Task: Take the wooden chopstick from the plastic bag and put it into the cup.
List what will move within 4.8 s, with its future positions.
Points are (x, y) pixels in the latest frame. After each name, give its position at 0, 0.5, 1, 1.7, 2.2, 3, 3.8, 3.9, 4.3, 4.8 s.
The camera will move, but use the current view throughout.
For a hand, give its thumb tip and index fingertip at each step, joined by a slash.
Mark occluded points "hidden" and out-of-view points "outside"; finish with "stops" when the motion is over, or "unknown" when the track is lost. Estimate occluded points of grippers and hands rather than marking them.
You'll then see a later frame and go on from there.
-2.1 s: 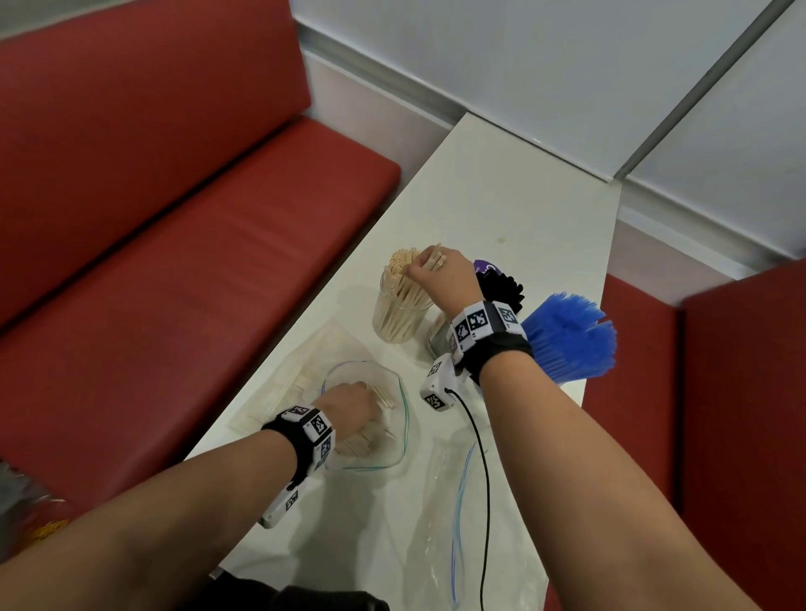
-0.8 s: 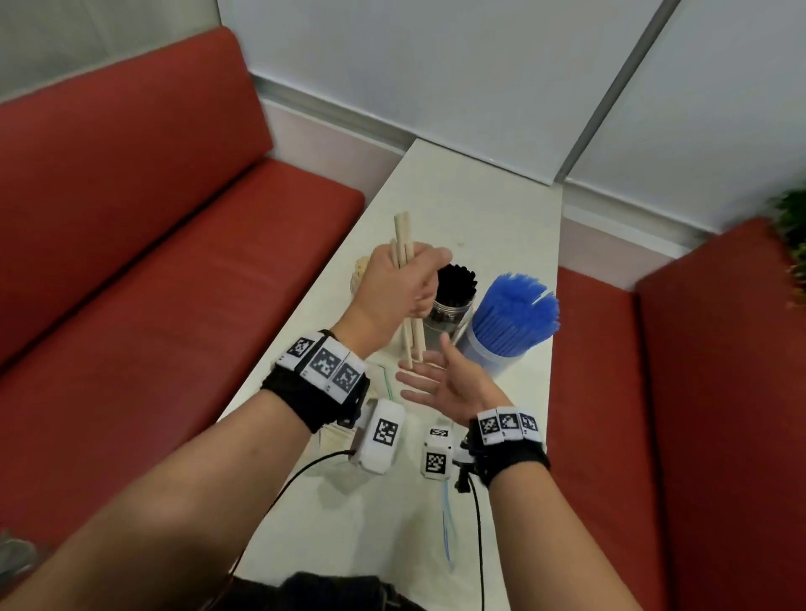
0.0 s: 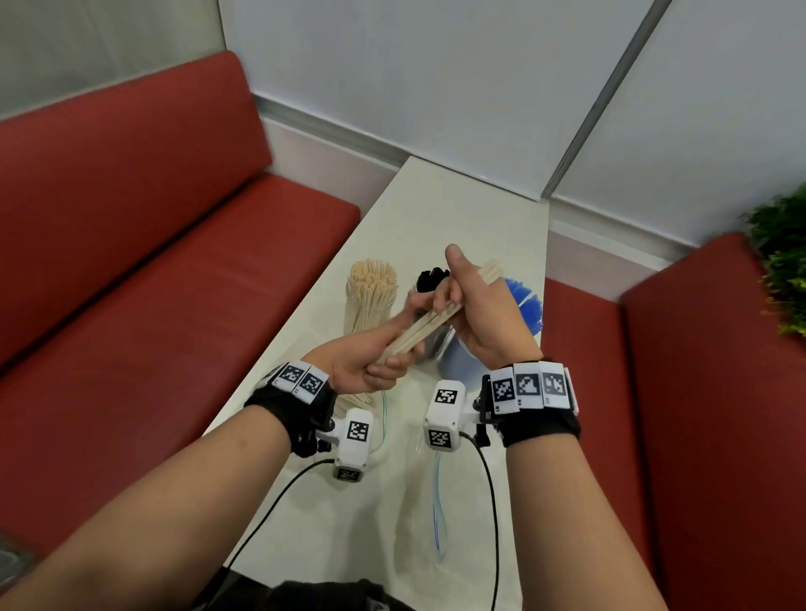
clear plastic zip bag: (346, 403) (346, 403) (346, 403) (346, 403) (346, 403) (337, 362) (368, 440) stops
bunch of wooden chopsticks: (437, 316) (401, 323) (395, 255) (380, 285) hidden hidden hidden hidden hidden hidden
bunch of wooden chopsticks: hidden hidden hidden hidden hidden (385, 388) (419, 317) (422, 308) (450, 349) (452, 315)
left hand: (421, 309)/(421, 352) (381, 341)/(387, 368) (346, 432)/(354, 390) (345, 413)/(353, 410) (366, 414)/(369, 407) (388, 397)/(383, 402) (456, 284)/(421, 308) (460, 296)/(429, 320) (464, 379)/(438, 369) (425, 316)/(443, 336)
right hand: (449, 252)/(460, 300) (391, 314)/(393, 316) (388, 249)/(393, 251) (369, 276)/(377, 281) (356, 294)/(366, 272) (375, 362)/(370, 369) (432, 325)/(391, 331) (442, 318)/(397, 316) (461, 289)/(428, 321) (455, 250)/(462, 294)

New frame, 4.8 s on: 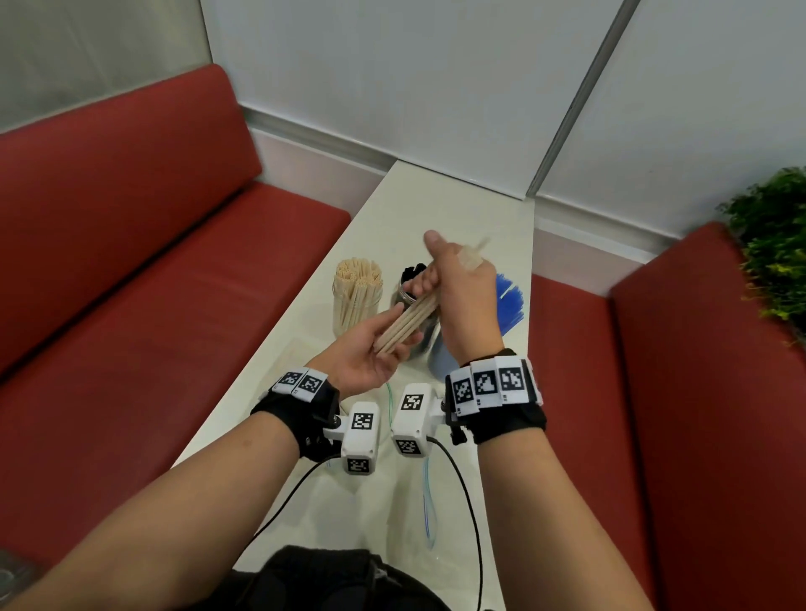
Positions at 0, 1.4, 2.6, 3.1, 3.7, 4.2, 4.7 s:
bunch of wooden chopsticks: (428, 302) (372, 249) hidden hidden hidden hidden hidden
bunch of wooden chopsticks: hidden hidden hidden (348, 412) (390, 290) (396, 326) (411, 291)
left hand: (404, 307)/(422, 324) (353, 412)/(352, 396) (343, 415)/(343, 414) (376, 386)/(371, 393) (417, 249)/(389, 272) (434, 337)/(399, 333) (396, 304)/(409, 319)
right hand: (427, 239)/(433, 280) (363, 249)/(367, 250) (356, 253)/(365, 242) (362, 272)/(351, 250) (414, 318)/(372, 335) (416, 266)/(377, 288) (392, 246)/(408, 276)

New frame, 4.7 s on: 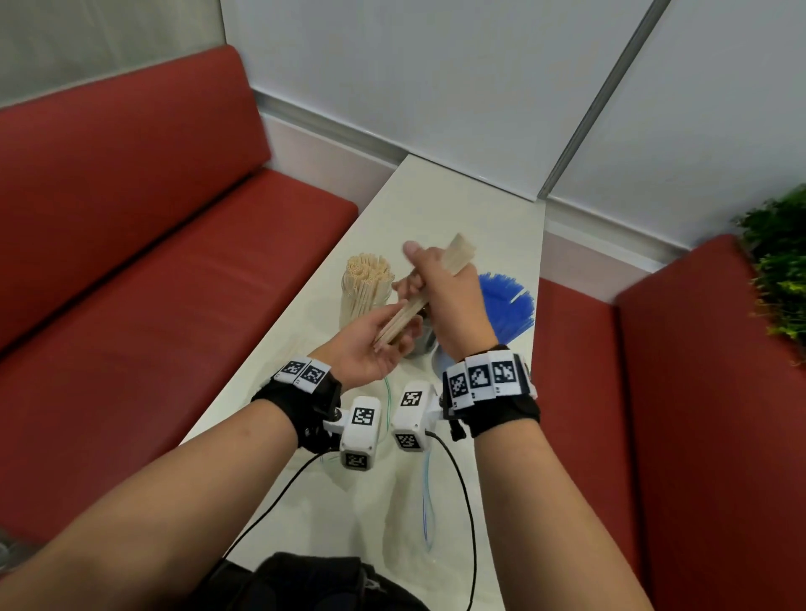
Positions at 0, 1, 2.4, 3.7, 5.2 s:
bunch of wooden chopsticks: (424, 294) (391, 253) hidden hidden hidden
bunch of wooden chopsticks: hidden hidden hidden (412, 315) (395, 253)
left hand: (408, 305)/(420, 321) (343, 427)/(353, 396) (339, 416)/(345, 412) (441, 265)/(438, 301) (358, 409)/(357, 401)
right hand: (409, 247)/(424, 279) (380, 249)/(384, 252) (361, 310)/(350, 301) (354, 377)/(355, 384) (379, 240)/(388, 256)

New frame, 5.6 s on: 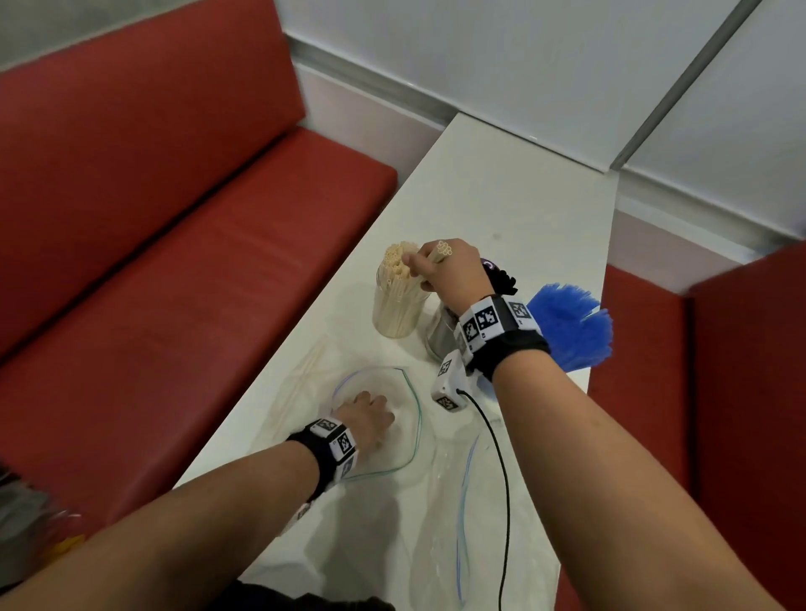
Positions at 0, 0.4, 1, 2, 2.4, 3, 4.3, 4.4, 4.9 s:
clear plastic zip bag: (343, 401) (343, 401) (351, 406) (346, 424) (358, 421) (359, 407) (363, 397) (365, 397) (367, 413)
left hand: (379, 436)/(383, 414) (369, 441)/(369, 428) (406, 418)/(411, 420) (283, 396)/(282, 405) (320, 399)/(318, 407) (315, 378)/(316, 384) (304, 363)/(310, 365) (302, 360)/(308, 365) (304, 399)/(295, 405)
right hand: (407, 255)/(413, 276) (391, 277)/(412, 284) (397, 345)/(388, 352) (368, 432)/(358, 442) (359, 427)/(358, 424) (374, 407)/(370, 408) (358, 451)/(360, 453) stops

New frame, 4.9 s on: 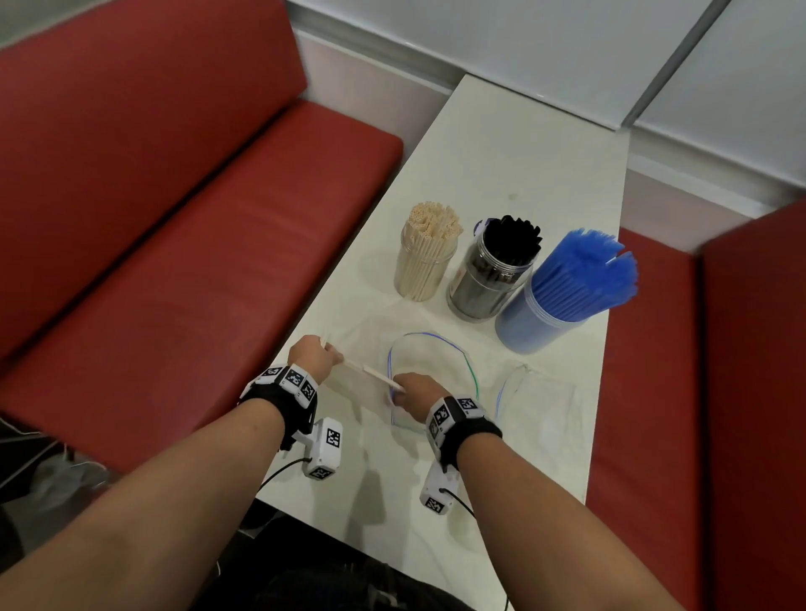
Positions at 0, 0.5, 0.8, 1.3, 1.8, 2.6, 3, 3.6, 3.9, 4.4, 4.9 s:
clear plastic zip bag: (401, 363) (422, 367) (423, 364) (431, 378) stops
bunch of wooden chopsticks: (395, 385) (485, 346) (520, 347) (492, 329) (478, 302) (503, 244) (496, 301) (488, 253) (476, 230) (451, 195) hidden
left hand: (338, 354)/(330, 360) (346, 367)/(344, 371) (343, 368)/(351, 368) (470, 240)/(478, 272) (497, 223)/(486, 263) (545, 160)/(513, 214) (550, 301)/(504, 308) (453, 269)/(463, 282) (425, 250)/(431, 259) (414, 230)/(404, 223) (414, 229)/(402, 222)
right hand: (395, 399)/(397, 403) (474, 370)/(480, 387) (514, 368)/(526, 391) (468, 334)/(471, 360) (501, 289)/(490, 315) (546, 266)/(476, 279) (549, 201)/(488, 236) (473, 224)/(468, 245) (461, 223)/(463, 236) (440, 195)/(444, 203) (433, 152)/(445, 142)

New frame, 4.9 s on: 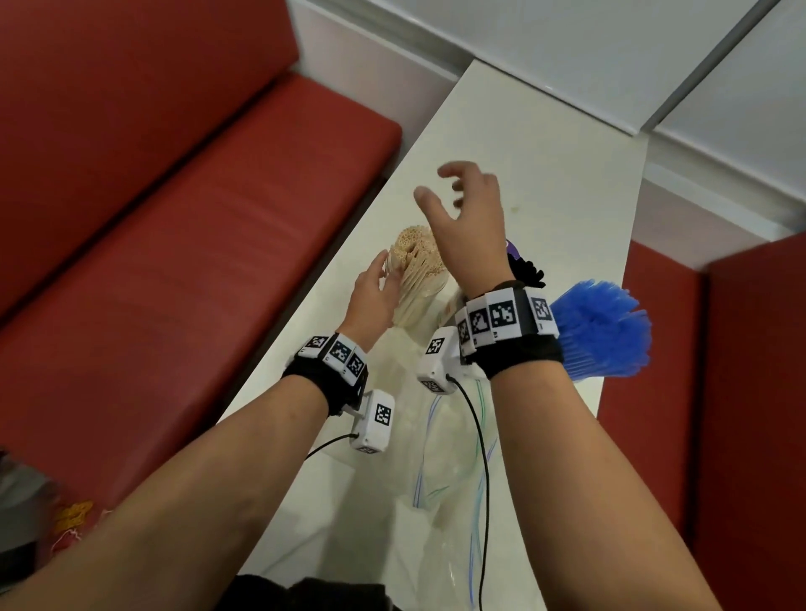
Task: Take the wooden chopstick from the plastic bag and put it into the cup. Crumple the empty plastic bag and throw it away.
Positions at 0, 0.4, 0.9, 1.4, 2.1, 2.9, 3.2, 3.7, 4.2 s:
clear plastic zip bag: (405, 428) (405, 428) (405, 428) (430, 451) (503, 443) (545, 478) (602, 538) (577, 457) (588, 429)
left hand: (398, 263)/(386, 250) (395, 267)/(387, 255) (392, 265)/(379, 267) (425, 411)/(434, 395) (397, 388)/(400, 376) (549, 432)/(540, 312) (454, 303)/(437, 290) (429, 211)/(428, 256) (426, 146)/(431, 215)
right hand: (421, 187)/(438, 172) (381, 223)/(416, 191) (399, 240)/(407, 207) (483, 422)/(486, 401) (656, 430)/(649, 413) (692, 362)/(645, 388) outside outside outside/(805, 422)

